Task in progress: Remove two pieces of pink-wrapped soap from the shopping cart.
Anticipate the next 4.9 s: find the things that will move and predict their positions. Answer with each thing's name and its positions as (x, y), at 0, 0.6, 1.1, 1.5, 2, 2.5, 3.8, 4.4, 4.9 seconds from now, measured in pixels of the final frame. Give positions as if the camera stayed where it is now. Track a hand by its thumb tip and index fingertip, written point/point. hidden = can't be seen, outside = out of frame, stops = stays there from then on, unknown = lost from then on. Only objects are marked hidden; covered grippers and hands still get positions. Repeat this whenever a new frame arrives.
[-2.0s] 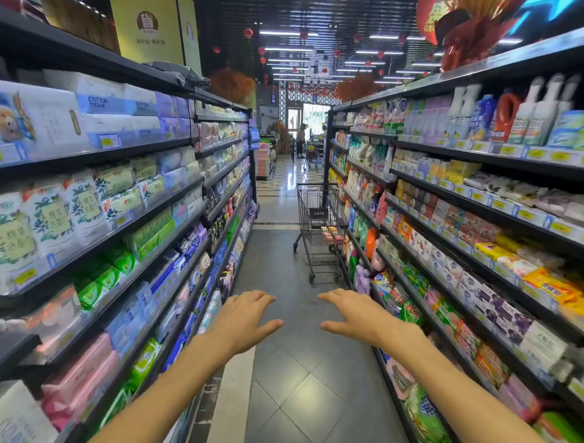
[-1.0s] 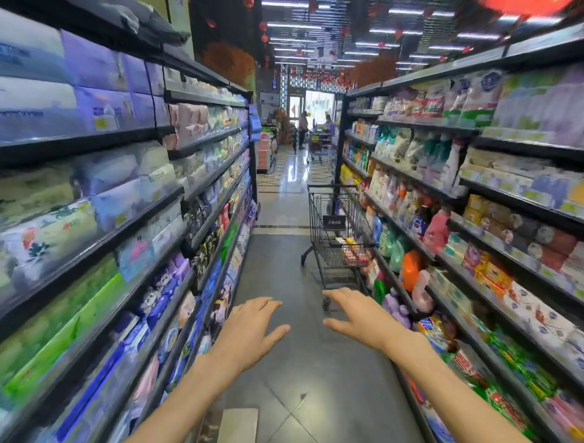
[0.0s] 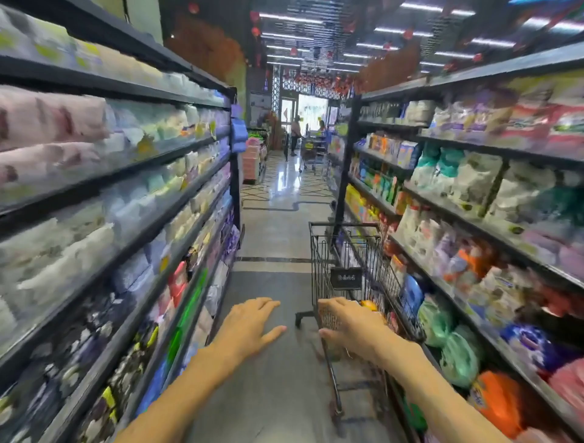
pink-and-white wrapped soap: hidden (369, 334) (369, 334) (369, 334) (369, 334) (369, 334) (370, 318) (400, 277) (443, 287)
pink wrapped soap: hidden (378, 347) (378, 347) (378, 347) (378, 347) (378, 347) (375, 344) (408, 303) (429, 310)
left hand: (287, 325)/(279, 300) (317, 232)/(314, 225) (371, 224)/(374, 222) (389, 244)/(398, 250) (369, 301)/(376, 304) (363, 327)/(374, 330) (363, 312)/(370, 314) (395, 271)/(403, 278) (433, 279)/(448, 280)
right hand: (321, 327)/(319, 295) (331, 238)/(333, 226) (382, 226)/(389, 219) (407, 251)/(422, 250) (386, 303)/(395, 307) (377, 323)/(385, 327) (378, 341)/(377, 346) (399, 298)/(408, 300) (414, 303)/(429, 305)

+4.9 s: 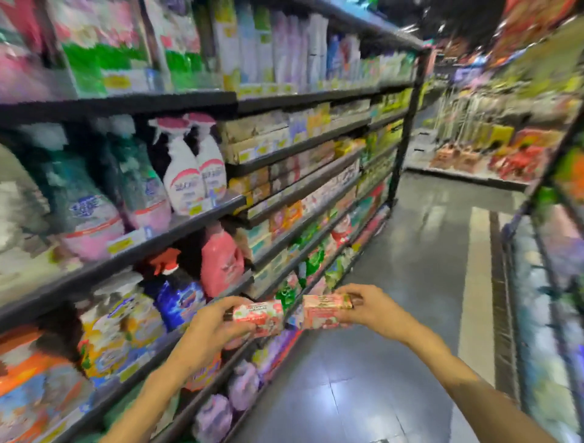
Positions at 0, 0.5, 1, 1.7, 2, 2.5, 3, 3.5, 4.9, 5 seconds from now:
pink-and-white wrapped soap: (258, 318) (432, 231) (462, 180) (412, 145) (388, 136) (362, 135) (352, 138) (349, 141) (366, 127) (366, 127)
pink wrapped soap: (327, 311) (487, 234) (507, 188) (434, 146) (398, 138) (361, 138) (350, 140) (345, 145) (351, 143) (351, 143)
left hand: (250, 333)/(248, 310) (426, 239)/(421, 226) (457, 184)/(456, 176) (404, 151)/(401, 146) (375, 146)/(370, 142) (346, 147)/(336, 144) (335, 153)/(326, 152) (330, 157)/(323, 155) (338, 158)/(331, 156) (340, 162)/(332, 159)
right hand: (340, 322)/(335, 303) (497, 240)/(493, 228) (514, 191)/(513, 184) (439, 147)/(435, 143) (400, 139)/(395, 137) (362, 140)/(355, 136) (350, 142)/(344, 139) (345, 148)/(337, 144) (343, 155)/(338, 151) (343, 158)/(336, 155)

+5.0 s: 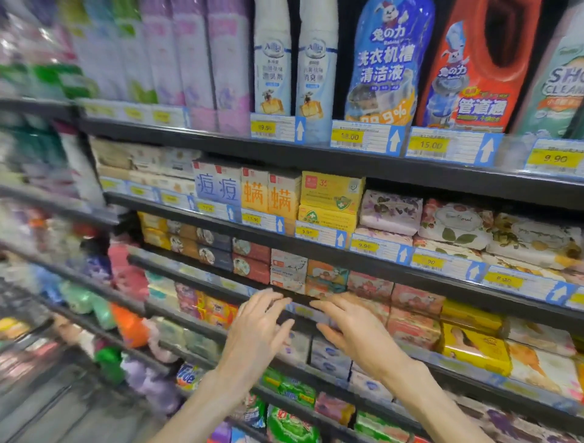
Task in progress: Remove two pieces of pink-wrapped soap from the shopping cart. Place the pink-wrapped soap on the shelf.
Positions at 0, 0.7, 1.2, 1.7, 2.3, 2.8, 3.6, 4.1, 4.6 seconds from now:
left hand: (291, 320)/(290, 300) outside outside outside outside outside outside outside/(9, 351) outside
right hand: (320, 326)/(315, 304) outside outside outside outside outside outside outside/(0, 348) (8, 361)/(22, 360)

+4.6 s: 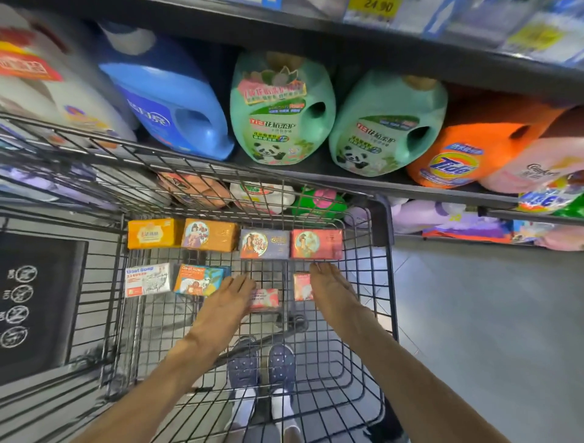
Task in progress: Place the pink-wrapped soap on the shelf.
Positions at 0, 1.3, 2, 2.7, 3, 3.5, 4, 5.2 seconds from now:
pink-and-white wrapped soap: (262, 299) (289, 310) hidden hidden hidden hidden hidden outside
pink wrapped soap: (308, 287) (408, 293) hidden hidden hidden hidden hidden hidden
left hand: (244, 316)/(255, 291) (294, 393)/(282, 299) unknown
right hand: (315, 281)/(315, 267) (409, 326)/(421, 287) unknown

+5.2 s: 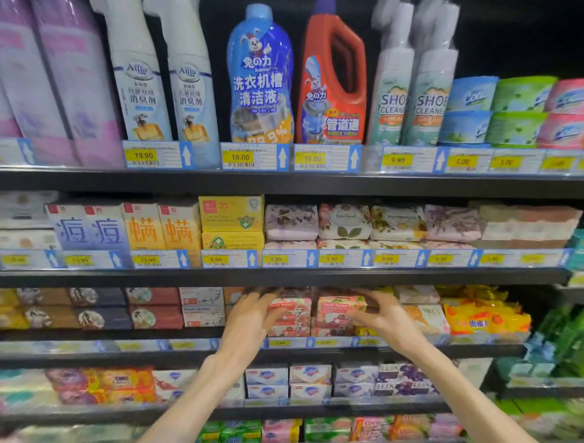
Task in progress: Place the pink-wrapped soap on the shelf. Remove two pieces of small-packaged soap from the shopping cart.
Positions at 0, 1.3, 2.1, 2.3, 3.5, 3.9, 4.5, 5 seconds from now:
pink wrapped soap: (341, 311) (332, 302) (337, 304) (337, 304) hidden hidden hidden hidden
left hand: (284, 310)/(279, 292) (283, 310)/(281, 295) (240, 380)/(232, 345) outside unknown
right hand: (348, 313)/(352, 292) (341, 303)/(352, 315) (263, 382)/(250, 349) outside/(154, 410) unknown

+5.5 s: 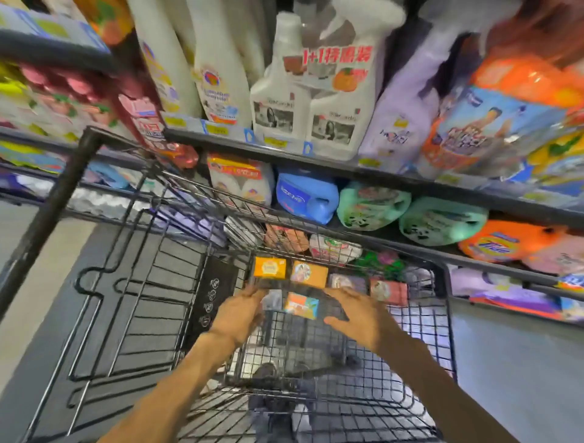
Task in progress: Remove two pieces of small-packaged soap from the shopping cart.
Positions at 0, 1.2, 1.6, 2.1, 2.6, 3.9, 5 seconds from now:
white Goat Soap box: (270, 299) (263, 306) (262, 311) (318, 297) outside hidden outside
orange-and-blue soap box: (301, 305) (299, 305) (300, 313) (380, 312) outside hidden outside
left hand: (261, 313)/(267, 288) (258, 316)/(261, 299) (256, 321)/(259, 303) (299, 320)/(306, 292) outside unknown
right hand: (325, 316)/(326, 287) (299, 311)/(311, 294) (306, 320)/(310, 304) (397, 337)/(403, 314) outside unknown

